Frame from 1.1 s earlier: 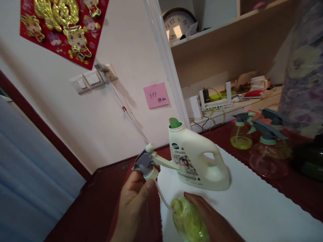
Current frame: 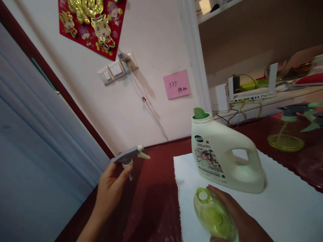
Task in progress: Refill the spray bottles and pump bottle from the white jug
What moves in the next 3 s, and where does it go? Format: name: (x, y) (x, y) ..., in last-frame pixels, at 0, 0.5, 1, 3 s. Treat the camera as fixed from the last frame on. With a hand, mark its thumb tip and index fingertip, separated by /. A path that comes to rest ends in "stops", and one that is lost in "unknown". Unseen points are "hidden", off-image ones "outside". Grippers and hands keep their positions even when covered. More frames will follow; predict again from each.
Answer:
yellow-green translucent spray bottle body: (214, 214) (213, 205) (212, 205) hidden
gray trigger spray head with dip tube: (129, 157) (138, 179) (141, 185) (142, 183)
white jug with green spout: (223, 155) (223, 155) (223, 155) (301, 172)
left hand: (131, 165)/(130, 158) (135, 183)/(137, 177) (134, 190)/(138, 185) unknown
right hand: (220, 231)/(208, 188) (218, 222)/(211, 184) (218, 225)/(212, 184) (300, 154)/(302, 139)

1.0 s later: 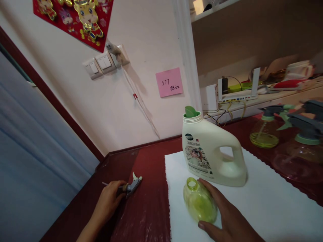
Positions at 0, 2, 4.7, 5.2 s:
yellow-green translucent spray bottle body: (200, 202) hidden (187, 180) (187, 179)
white jug with green spout: (210, 150) (278, 167) hidden (227, 150)
right hand: (206, 220)/(201, 181) (277, 151)/(278, 137) unknown

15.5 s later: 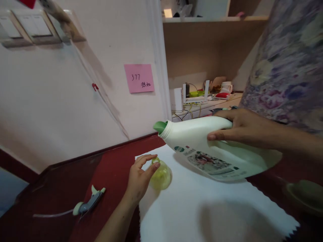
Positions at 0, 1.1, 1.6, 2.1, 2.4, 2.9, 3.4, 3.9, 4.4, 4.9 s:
yellow-green translucent spray bottle body: (161, 175) (162, 174) (163, 175) (160, 177) (160, 177) (160, 178) (159, 177) (155, 190) (154, 193) (154, 193)
gray trigger spray head with dip tube: (89, 203) (89, 203) (89, 203) (89, 203) (89, 203) (86, 209) (82, 204) (76, 154) (101, 133) (128, 157)
white jug with green spout: (215, 149) (193, 146) (199, 147) stops
left hand: (158, 162)/(157, 157) (158, 162)/(155, 156) (159, 162)/(157, 156) (153, 167)/(152, 154) (108, 160)/(108, 168) (79, 210)/(85, 200) (71, 215)/(85, 202) (84, 166)/(81, 154) (111, 145)/(107, 138) (136, 165)/(132, 157)
right hand: (207, 135)/(209, 130) (210, 141)/(216, 131) (167, 190)/(165, 158) (158, 188)/(159, 160) (158, 188)/(160, 161) (159, 188)/(161, 162) (158, 188)/(161, 162) (156, 209)/(154, 171) (155, 215)/(152, 173) (155, 214)/(152, 173)

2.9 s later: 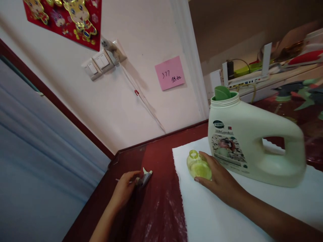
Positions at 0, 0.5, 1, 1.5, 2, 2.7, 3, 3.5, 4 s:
yellow-green translucent spray bottle body: (199, 167) (198, 167) (194, 176) (193, 179) (193, 179) (194, 179) (195, 180) (195, 180) (193, 187)
gray trigger spray head with dip tube: (143, 179) (140, 175) (134, 140) (147, 125) (167, 144) (179, 157) (182, 158) (182, 159) (185, 160)
left hand: (139, 178)/(141, 173) (135, 180)/(141, 174) (140, 148)/(136, 140) (155, 133)/(150, 129) (175, 151)/(170, 145) (185, 165)/(182, 160) (188, 167)/(185, 163) (187, 168)/(185, 163) (190, 168)/(190, 162)
right hand: (198, 176)/(199, 153) (197, 176)/(199, 153) (197, 193)/(192, 160) (196, 198)/(190, 162) (196, 197)/(190, 162) (196, 198)/(189, 161) (195, 198)/(189, 162) (196, 198)/(190, 162) (190, 162)/(174, 168)

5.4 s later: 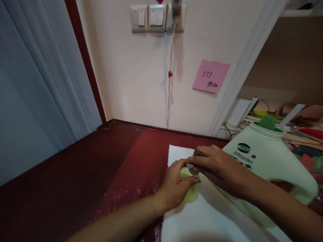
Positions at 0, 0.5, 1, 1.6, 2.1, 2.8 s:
left hand: (198, 179)/(195, 164) (204, 174)/(191, 166) (195, 174)/(194, 169) (198, 175)/(196, 166) (203, 176)/(194, 166) (202, 174)/(196, 163)

